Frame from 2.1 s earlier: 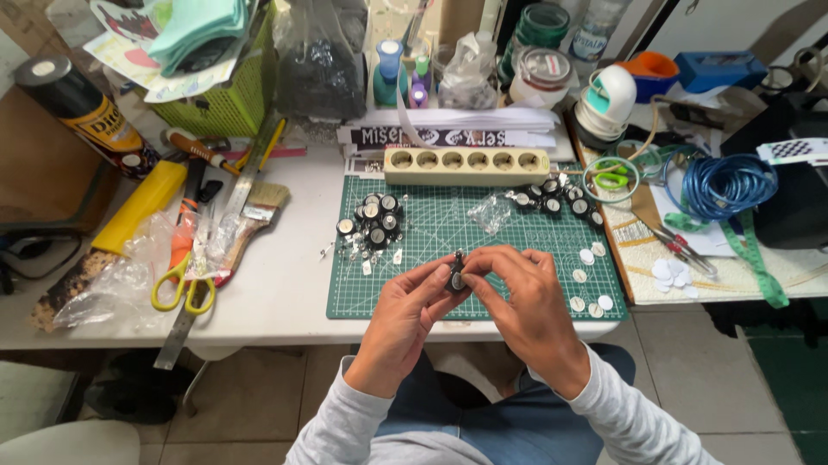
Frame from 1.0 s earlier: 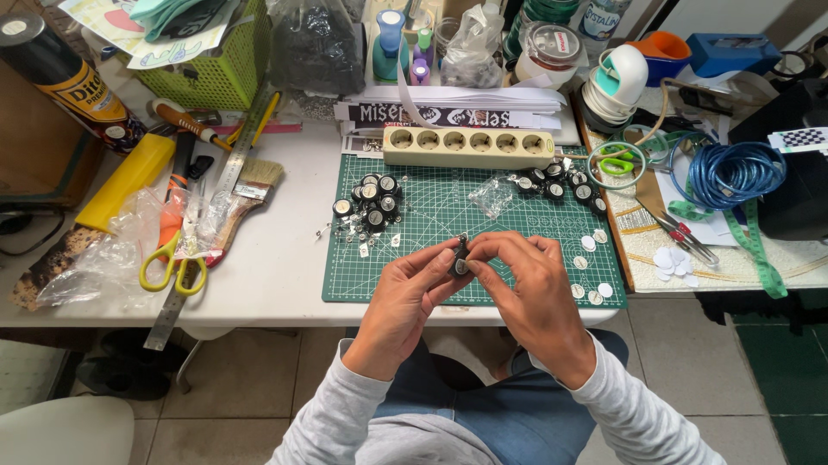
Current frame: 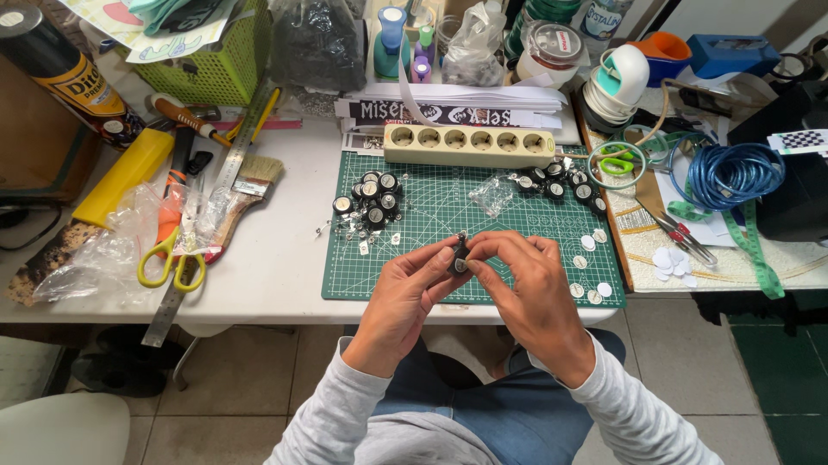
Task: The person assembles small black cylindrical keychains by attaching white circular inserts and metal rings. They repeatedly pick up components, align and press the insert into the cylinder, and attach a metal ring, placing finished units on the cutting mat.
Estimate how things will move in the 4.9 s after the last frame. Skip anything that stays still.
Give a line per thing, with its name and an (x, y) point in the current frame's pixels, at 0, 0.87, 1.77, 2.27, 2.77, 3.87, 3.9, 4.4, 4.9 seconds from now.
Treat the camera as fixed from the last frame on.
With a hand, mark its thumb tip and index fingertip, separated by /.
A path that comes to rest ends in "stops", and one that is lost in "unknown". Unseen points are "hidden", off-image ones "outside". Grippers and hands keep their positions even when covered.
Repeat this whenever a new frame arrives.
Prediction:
black round keychain reel: (459, 260) (458, 260) (456, 259) (456, 258) (456, 258) (447, 257) (445, 257) (427, 257) (452, 254)
white circular insert: (461, 265) (459, 265) (458, 265) (457, 264) (457, 264) (470, 260) (482, 254) (502, 237) (495, 240)
left hand: (445, 252)/(462, 243) (443, 252)/(461, 243) (442, 251)/(459, 242) (441, 250)/(458, 242) (441, 249)/(458, 241) (428, 244)/(449, 238) (424, 243)/(448, 238) (410, 229)/(443, 256) (457, 262)/(468, 254)
right hand: (471, 268)/(472, 259) (471, 269)/(473, 261) (470, 270)/(470, 263) (470, 270)/(471, 263) (470, 269)/(470, 263) (488, 260)/(483, 254) (496, 255)/(489, 250) (523, 243)/(505, 236) (509, 249)/(503, 242)

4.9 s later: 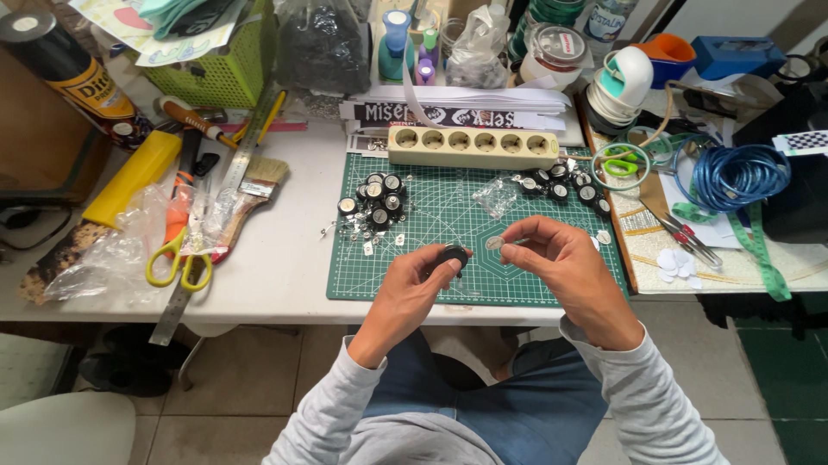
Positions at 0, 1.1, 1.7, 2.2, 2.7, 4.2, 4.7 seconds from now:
black round keychain reel: (452, 257) (425, 254) (421, 249) (418, 246) (455, 251) (471, 257) (472, 259)
white circular insert: (494, 243) (483, 237) hidden hidden (496, 264) (484, 260) (478, 261)
left hand: (456, 265)/(468, 257) (433, 258)/(446, 249) unknown

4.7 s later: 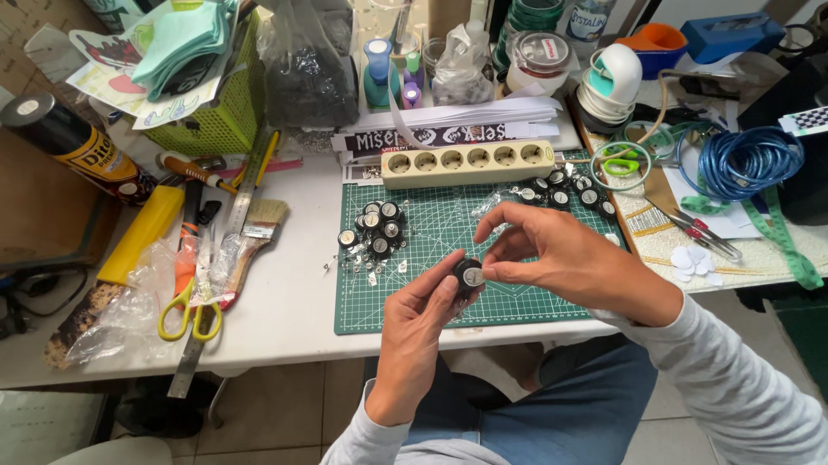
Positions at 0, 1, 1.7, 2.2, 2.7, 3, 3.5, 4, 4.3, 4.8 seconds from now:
left hand: (450, 281)/(462, 254) (450, 268)/(460, 238) (450, 267)/(461, 237) (450, 268)/(461, 239) (452, 269)/(461, 240) (451, 270)/(460, 241) (448, 269)/(458, 241) stops
right hand: (490, 273)/(483, 246) (487, 258)/(478, 228) (486, 258)/(475, 225) (484, 259)/(475, 224) stops

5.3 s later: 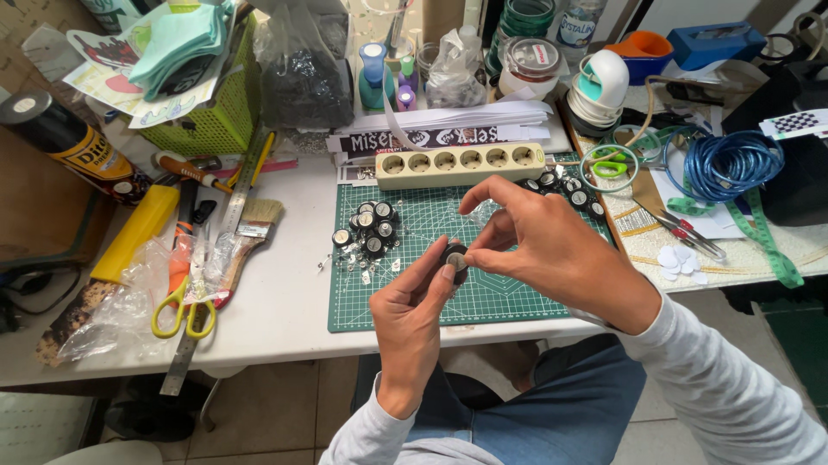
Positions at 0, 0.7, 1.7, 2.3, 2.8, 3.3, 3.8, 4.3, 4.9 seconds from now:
right hand: (471, 258)/(467, 213) (462, 248)/(466, 215) (465, 258)/(455, 239) (448, 266)/(454, 248) (452, 262)/(453, 249) (456, 275)/(448, 243) (458, 275)/(451, 248) (459, 266)/(451, 251) (466, 256)/(453, 247)

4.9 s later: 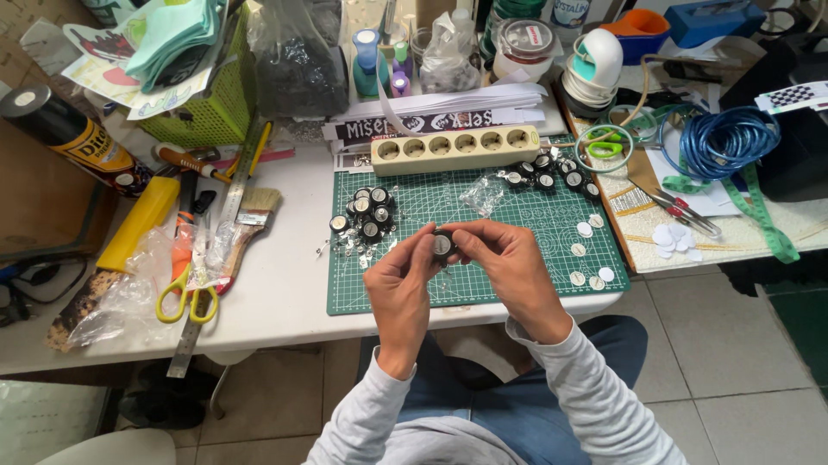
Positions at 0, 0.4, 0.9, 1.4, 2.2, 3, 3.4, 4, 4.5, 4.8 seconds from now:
black round keychain reel: (441, 244) (443, 240) (439, 242) (441, 244) (454, 267) (450, 297) (443, 305) (438, 313) (431, 314) (428, 317)
white circular insert: (441, 244) (443, 240) (439, 243) (441, 246) hidden (450, 297) (443, 305) (438, 313) (431, 315) (428, 317)
left hand: (428, 242)/(433, 224) (432, 252)/(430, 222) (438, 254)/(430, 223) (438, 256)/(430, 225) (448, 267)/(448, 246) (438, 295)/(441, 278) (430, 309)/(431, 283) (430, 319)/(427, 296) (422, 323)/(419, 302) (420, 325)/(416, 302)
right hand: (457, 236)/(444, 228) (464, 234)/(447, 225) (453, 251)/(445, 230) (449, 255)/(443, 233) (463, 263)/(458, 254) (463, 291)/(456, 277) (459, 301)/(445, 288) (443, 321)/(440, 300) (436, 324)/(434, 304) (433, 326)/(430, 310)

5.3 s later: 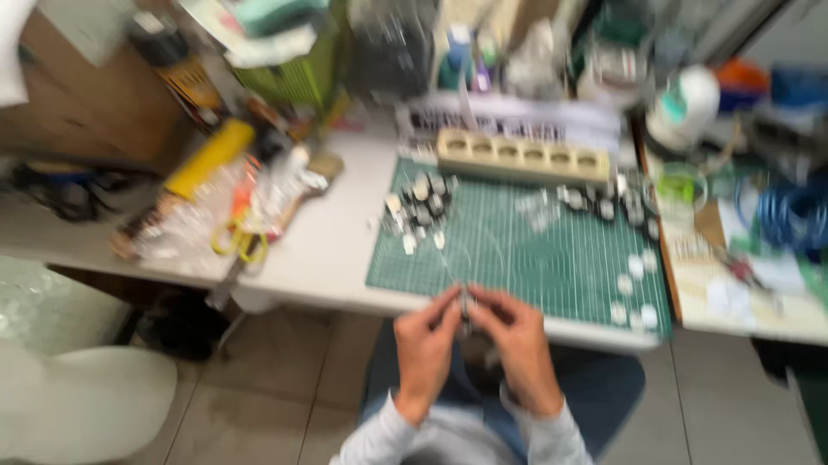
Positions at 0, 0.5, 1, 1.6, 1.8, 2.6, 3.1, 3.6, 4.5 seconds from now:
black round keychain reel: (464, 301) (480, 294) (481, 287) (489, 290) (492, 288) (483, 277) (471, 296) (394, 244) (386, 215)
white circular insert: (469, 302) (480, 294) (481, 288) (489, 288) (492, 288) (483, 277) (471, 297) (394, 244) (386, 214)
left hand: (455, 304)/(456, 285) (468, 292)/(472, 272) (474, 280)/(476, 267) (483, 282)/(484, 268) (484, 285)/(488, 265) (480, 289)/(476, 261) (465, 302)/(466, 278) (395, 256)/(390, 232) (361, 209)/(361, 195)
right hand: (472, 310)/(468, 290) (494, 292)/(484, 279) (494, 284)/(485, 274) (500, 280)/(490, 274) (504, 278)/(496, 276) (492, 288)/(489, 267) (480, 300)/(473, 286) (499, 267)/(491, 254) (497, 265)/(497, 250)

